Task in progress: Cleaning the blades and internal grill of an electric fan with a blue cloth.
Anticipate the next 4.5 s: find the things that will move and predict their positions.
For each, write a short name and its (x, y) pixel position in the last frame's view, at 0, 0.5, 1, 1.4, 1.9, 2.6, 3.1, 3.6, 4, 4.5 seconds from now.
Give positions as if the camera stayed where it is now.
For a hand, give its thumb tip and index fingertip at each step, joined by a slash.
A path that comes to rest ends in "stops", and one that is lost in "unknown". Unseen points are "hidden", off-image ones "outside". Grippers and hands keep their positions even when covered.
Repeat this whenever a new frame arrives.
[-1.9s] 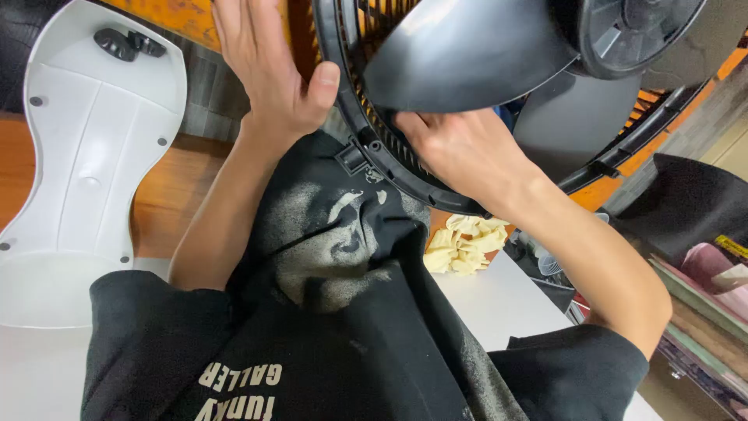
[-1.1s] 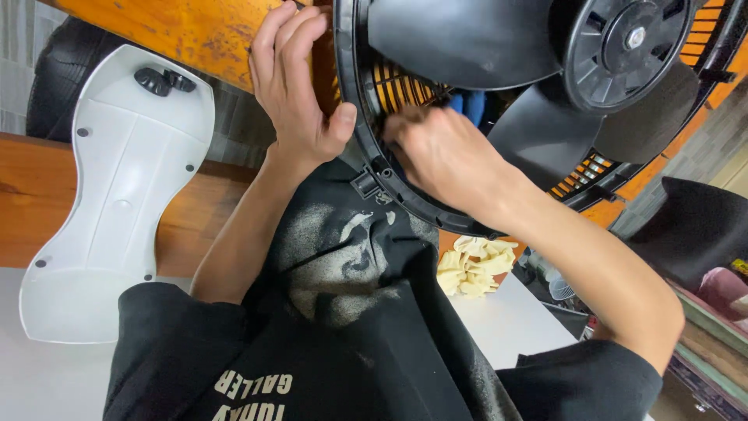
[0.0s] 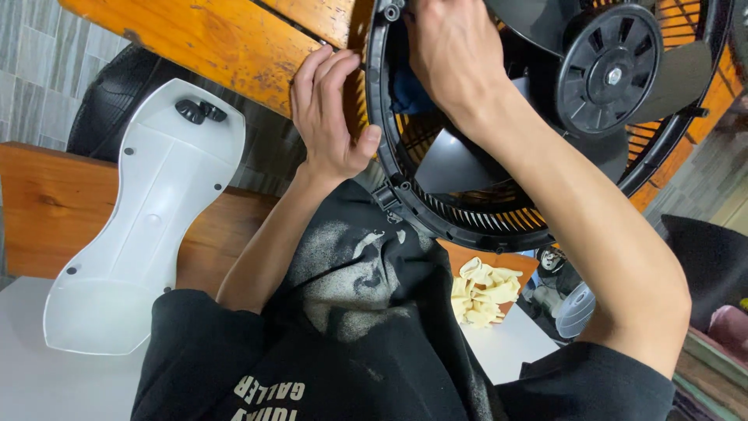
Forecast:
black electric fan head with blades and grill: (567, 82) (567, 83) (566, 79) (564, 80) (565, 76) (556, 86) (550, 100) (552, 106) (552, 104) (549, 101)
blue cloth: (408, 90) (414, 85) (414, 83) (420, 159) (431, 176) (416, 137) (416, 176) (405, 160) (404, 172) (397, 108)
left hand: (374, 129)/(356, 60) (375, 131)/(358, 61) (376, 130)/(359, 62) (377, 129)/(360, 61) (375, 130)/(359, 60) (387, 165)/(368, 157) (394, 213)/(382, 221) (372, 145)/(341, 158) stops
right hand: (413, 10)/(421, 8) (414, 14)/(421, 1) (416, 18)/(419, 7) (425, 125)/(427, 121) (412, 134)/(418, 128) (431, 89)/(427, 77) (417, 163)/(412, 155) (395, 107)/(388, 95) (402, 135)/(405, 135) (418, 23)/(414, 10)

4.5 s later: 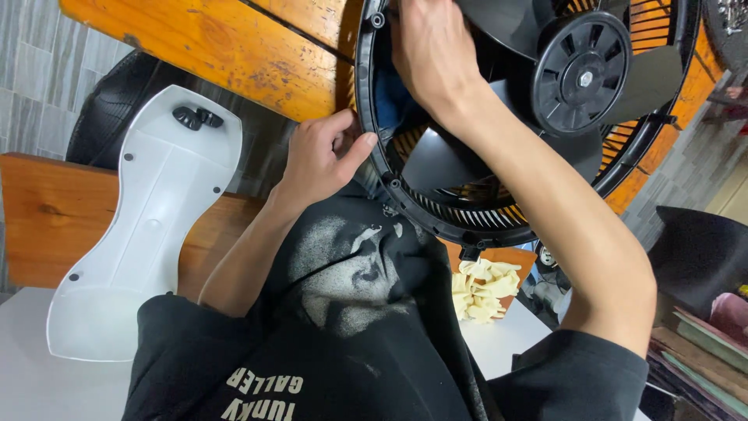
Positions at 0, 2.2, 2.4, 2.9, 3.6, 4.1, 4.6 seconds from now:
black electric fan head with blades and grill: (540, 84) (545, 81) (545, 79) (541, 84) (538, 83) (538, 82) (560, 87)
blue cloth: (393, 99) (397, 64) (459, 77) (404, 156) (402, 158) (401, 160) (437, 185)
left hand: (373, 134)/(339, 150) (372, 134)/(338, 153) (371, 134)/(336, 155) (440, 231)/(416, 247) (463, 245)/(453, 260) (462, 244)/(449, 259) (437, 256)/(436, 258)
right hand: (410, 16)/(406, 3) (411, 7)/(418, 11) (407, 94)/(403, 92) (406, 158)/(403, 155) (392, 147)/(387, 146) (400, 113)/(402, 114) (442, 179)/(441, 178)

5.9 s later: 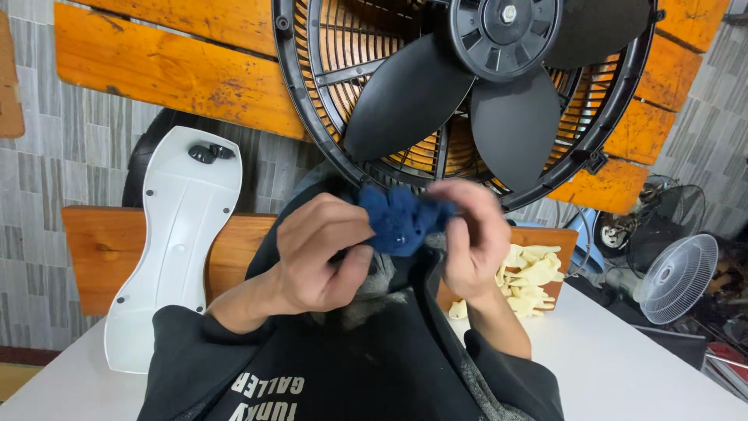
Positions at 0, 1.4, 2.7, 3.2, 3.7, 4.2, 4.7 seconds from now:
blue cloth: (403, 219) (356, 240) (303, 206) (264, 196) (381, 220) (325, 207) (355, 274)
left hand: (366, 244)/(380, 237) (290, 235)/(307, 231) (359, 206)/(370, 190) (359, 189)/(379, 163) (359, 242)/(356, 226) (335, 259)/(332, 269) (355, 261)/(359, 242)
right hand: (447, 216)/(439, 195) (353, 247)/(387, 222) (358, 213)/(375, 217) (380, 202)/(372, 207) (362, 167)/(361, 187) (470, 232)/(482, 211) (402, 263)/(361, 217)

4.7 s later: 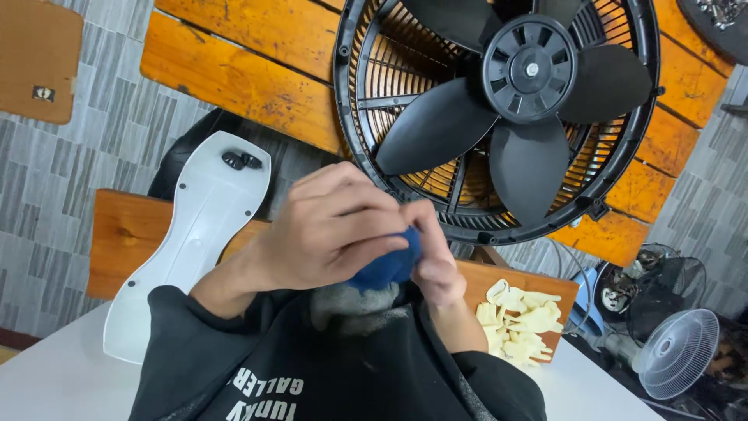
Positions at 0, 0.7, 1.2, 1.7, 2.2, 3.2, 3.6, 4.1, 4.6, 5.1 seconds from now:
black electric fan head with blades and grill: (508, 80) (508, 80) (508, 80) (508, 97) (509, 124) (482, 171) (479, 170) (472, 167) stops
blue cloth: (388, 263) (436, 237) (431, 135) (455, 165) (466, 225) (528, 235) (526, 240) (519, 242) (515, 240) (477, 232)
left hand: (401, 239)/(403, 227) (400, 201)/(395, 152) (433, 215)/(426, 181) (357, 133)/(343, 96) (409, 275)/(388, 224) (445, 210)/(430, 146) (426, 196)/(420, 135) (418, 196)/(412, 135) stops
right hand: (427, 263)/(392, 222) (446, 222)/(440, 211) (428, 120)/(429, 113) (452, 162)/(460, 164) (476, 196)/(481, 206) (482, 191)/(487, 199) (456, 213)/(452, 215) (465, 207)/(461, 209) (447, 206)/(448, 213) (439, 212)/(447, 219)

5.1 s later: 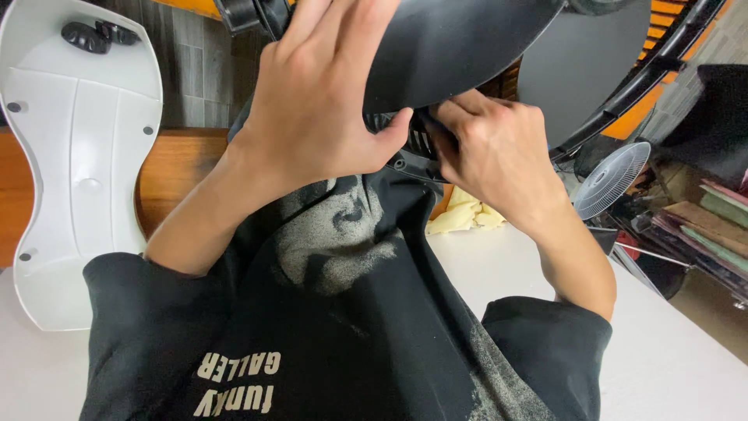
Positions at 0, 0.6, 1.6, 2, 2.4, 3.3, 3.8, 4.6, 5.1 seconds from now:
black electric fan head with blades and grill: (479, 29) (484, 10) (499, 59) (501, 65) (497, 71) (522, 65) (538, 44) outside outside
blue cloth: (490, 147) (431, 136) (430, 131) (534, 128) (533, 118) (523, 114) (514, 126) (496, 122) (492, 124)
left hand: (402, 104)/outside (404, 111)/outside (418, 116)/(405, 12) (427, 119)/(412, 17) (433, 121)/(419, 30) (451, 112)/(431, 3) (417, 111)/outside (443, 111)/outside (424, 111)/outside
right hand: (434, 119)/(446, 128) (444, 132)/(451, 134) (444, 131)/(444, 130) (478, 91)/(472, 95) (465, 114)/(469, 125) (465, 72)/(464, 75) (441, 109)/(443, 80) (458, 75)/(450, 88) (449, 69)/(446, 81)

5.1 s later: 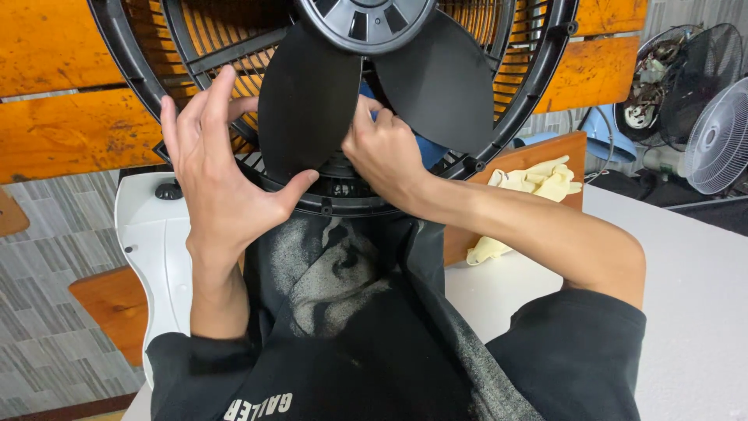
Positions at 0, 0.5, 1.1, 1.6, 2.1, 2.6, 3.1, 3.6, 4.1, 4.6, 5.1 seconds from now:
black electric fan head with blades and grill: (348, 41) (346, 37) (350, 38) (345, 38) (350, 65) (324, 77) (348, 75) (347, 73) (286, 52) (279, 79) (275, 87)
blue cloth: (427, 149) (427, 147) (427, 154) (429, 154) (368, 179) (430, 197) (516, 224) (500, 196) (409, 226) (369, 251) (402, 169)
left hand: (317, 168)/(226, 74) (316, 168)/(226, 76) (319, 168)/(229, 78) (319, 168)/(228, 81) (315, 168)/(230, 82) (303, 161)/(225, 85) (266, 147)/(191, 94) (246, 168)/(123, 156) (71, 121)/outside (313, 94)/(285, 58) (292, 128)/(274, 72)
right hand: (366, 123)/(373, 132) (368, 131)/(367, 140) (359, 147)/(359, 147) (368, 158)/(357, 158) (369, 170)/(369, 175) (396, 170)/(384, 172) (519, 205)/(522, 189) (520, 152)/(524, 144) (408, 206)/(402, 201) (362, 240)/(358, 233) (401, 159)/(406, 157)

